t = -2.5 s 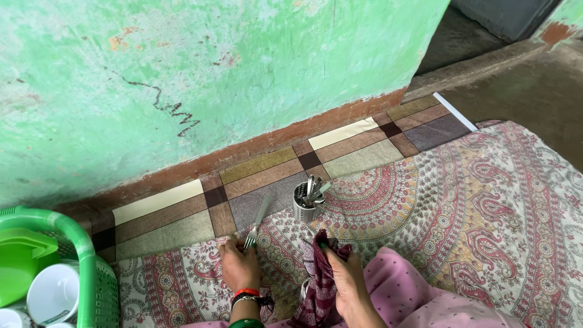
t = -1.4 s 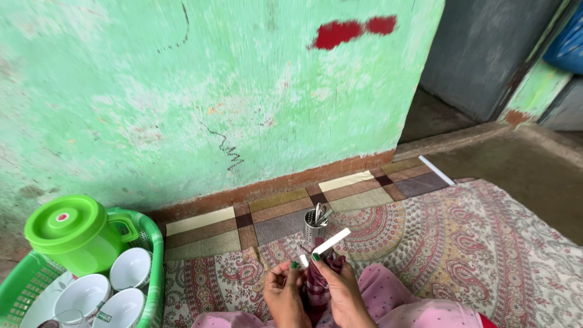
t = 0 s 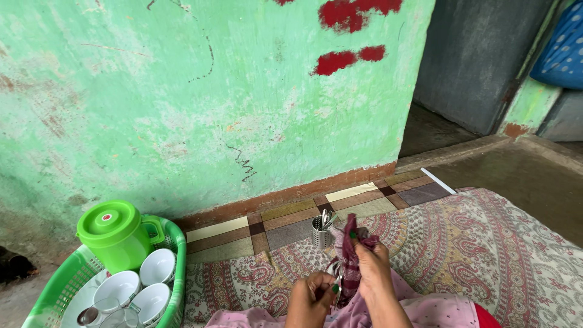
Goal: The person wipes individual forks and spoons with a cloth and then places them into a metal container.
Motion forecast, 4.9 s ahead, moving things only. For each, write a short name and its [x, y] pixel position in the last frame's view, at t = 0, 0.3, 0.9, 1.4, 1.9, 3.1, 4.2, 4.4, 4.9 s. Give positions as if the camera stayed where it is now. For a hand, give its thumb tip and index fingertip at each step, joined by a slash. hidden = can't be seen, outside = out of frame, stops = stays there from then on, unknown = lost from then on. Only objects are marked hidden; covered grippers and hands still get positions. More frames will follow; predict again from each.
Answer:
steel fork: [338, 281] [335, 256] [351, 266] [331, 247] [316, 275] [301, 274] [331, 249] [336, 251] [326, 256]
maroon checked cloth: [352, 255] [350, 255] [360, 252] [338, 273] [332, 290] [360, 277] [337, 277] [343, 278] [366, 262]
left hand: [335, 290]/[336, 288] [331, 274]/[331, 278] [342, 291]/[343, 289] [329, 277]/[327, 278] [306, 252]/[312, 254] [288, 278]/[289, 285] [323, 270]/[321, 290] [328, 272]/[323, 293] [320, 272]/[321, 292]
right hand: [353, 243]/[354, 246] [351, 239]/[352, 241] [358, 235]/[358, 241] [332, 253]/[336, 256] [312, 274]/[311, 274] [352, 254]/[347, 254] [328, 256]/[331, 264] [337, 255]/[336, 258] [372, 237]/[370, 243]

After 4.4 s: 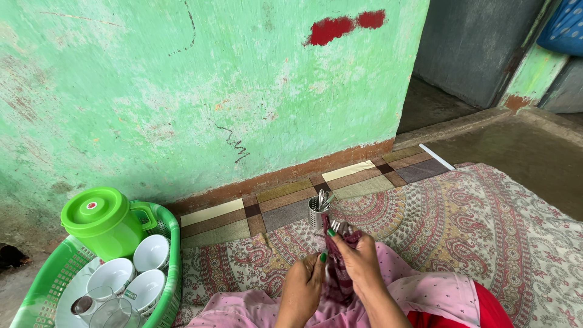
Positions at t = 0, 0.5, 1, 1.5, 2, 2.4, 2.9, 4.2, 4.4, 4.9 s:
steel fork: [332, 233] [321, 239] [329, 251] [324, 241] [336, 250] [329, 247] [324, 248] [325, 248] [330, 246] [312, 243]
maroon checked cloth: [339, 260] [362, 243] [343, 253] [365, 246] [350, 249] [352, 243] [334, 247] [337, 250] [346, 244] [328, 266]
left hand: [323, 255]/[319, 276] [315, 255]/[316, 276] [326, 260]/[328, 275] [320, 258]/[324, 275] [333, 262]/[333, 280] [325, 256]/[327, 270] [324, 254]/[326, 262] [322, 256]/[331, 274] [327, 256]/[335, 274] [305, 247]/[318, 271]
right hand: [333, 237]/[331, 240] [368, 217]/[366, 224] [338, 234]/[337, 235] [373, 220]/[374, 224] [348, 230]/[348, 231] [354, 223]/[354, 224] [332, 236]/[329, 236] [329, 236]/[331, 239] [338, 230]/[339, 232] [317, 250]/[317, 252]

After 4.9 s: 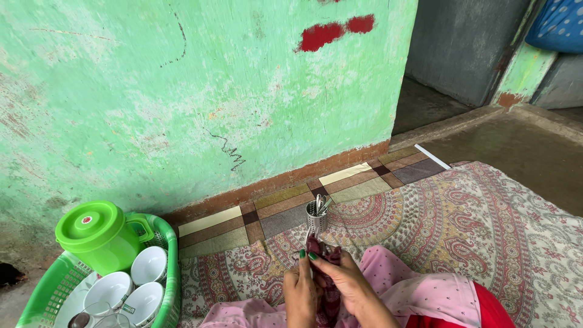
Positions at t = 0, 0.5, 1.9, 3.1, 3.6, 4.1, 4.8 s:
steel fork: [308, 251] [319, 281] [275, 245] [331, 254] [315, 252] [327, 259] [315, 253]
maroon checked cloth: [325, 273] [333, 276] [317, 288] [343, 252] [355, 252] [337, 256] [338, 258]
left hand: [301, 255]/[315, 278] [297, 251]/[299, 259] [281, 249]/[289, 250] [331, 266]/[332, 273] [314, 264]/[322, 275] [324, 269]/[331, 278] [308, 261]/[315, 285]
right hand: [313, 258]/[314, 259] [319, 256]/[329, 253] [298, 280]/[302, 278] [334, 237]/[336, 236] [359, 230]/[361, 230] [329, 242]/[331, 243] [336, 244]/[338, 242]

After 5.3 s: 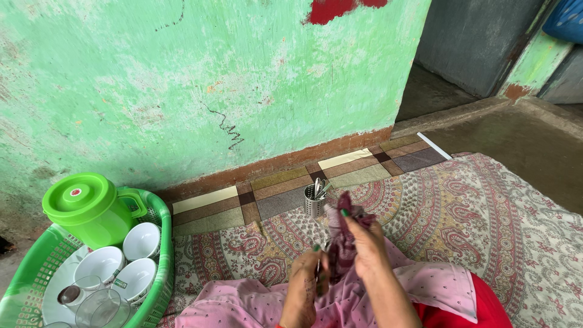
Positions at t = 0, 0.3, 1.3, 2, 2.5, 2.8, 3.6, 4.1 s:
steel fork: [321, 258] [289, 242] [328, 171] [340, 169] [307, 208] hidden hidden hidden
maroon checked cloth: [344, 233] [325, 257] [363, 189] [367, 174] [319, 212] [336, 187] [337, 208] [320, 217]
perforated steel cutlery holder: [315, 201] [315, 201] [315, 201] [314, 193] [301, 222] stops
left hand: [317, 255]/[322, 268] [285, 239]/[289, 234] [320, 218]/[306, 208] [322, 200]/[305, 183] [314, 229]/[292, 210] [313, 233]/[298, 203] [304, 222]/[297, 209] [298, 218]/[298, 207]
right hand: [344, 218]/[345, 221] [314, 242]/[317, 238] [355, 173]/[358, 174] [363, 171]/[365, 167] [313, 210]/[314, 206] [333, 186]/[335, 184] [330, 204]/[335, 199] [315, 214]/[313, 208]

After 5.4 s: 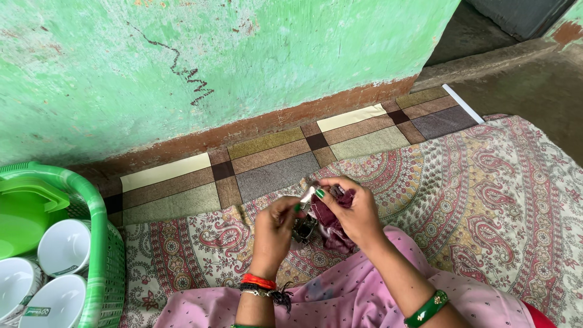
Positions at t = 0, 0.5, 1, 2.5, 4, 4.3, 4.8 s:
maroon checked cloth: [332, 217] [316, 223] [331, 204] [325, 238] [338, 239] [318, 239] [336, 226]
bunch of steel spoons: [305, 202] [272, 190] [287, 187] [276, 187] [259, 185] stops
left hand: [298, 208]/[304, 200] [275, 203]/[279, 200] [284, 199]/[289, 196] [277, 198]/[281, 201] [261, 192]/[267, 200] stops
right hand: [322, 195]/[319, 186] [309, 220]/[305, 211] [324, 197]/[320, 191] [320, 235]/[313, 232] [325, 243]/[309, 223] [308, 234]/[300, 229] [320, 206]/[314, 202]

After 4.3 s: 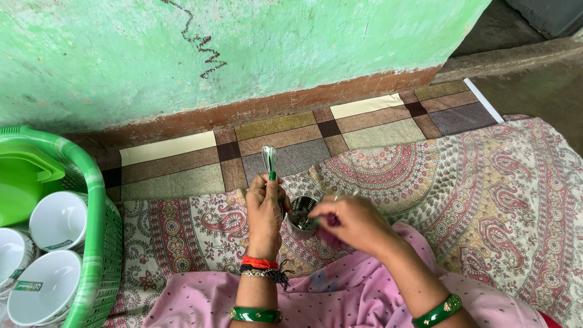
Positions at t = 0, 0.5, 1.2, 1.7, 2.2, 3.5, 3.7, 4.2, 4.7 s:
maroon checked cloth: [332, 230] [352, 217] [337, 212] [332, 208] [369, 207] [357, 229] [357, 235] [376, 246] [328, 293]
bunch of steel spoons: [271, 168] [272, 167] [280, 168] [286, 171] [299, 175] [343, 180] [349, 194] [258, 266] [248, 238]
left hand: [274, 174]/[277, 183] [275, 175]/[280, 183] [282, 178]/[287, 182] [288, 181]/[294, 187] [298, 184]/[305, 190] [326, 209]/[338, 217] [329, 222]/[347, 237] [258, 262]/[310, 281] [259, 242]/[287, 256]
right hand: [321, 223]/[313, 217] [336, 195]/[330, 190] [332, 204]/[327, 190] [330, 198]/[328, 194] [356, 180]/[353, 175] [348, 212]/[346, 201] [348, 209]/[352, 212] [394, 201]/[390, 200] [326, 299]/[320, 280]

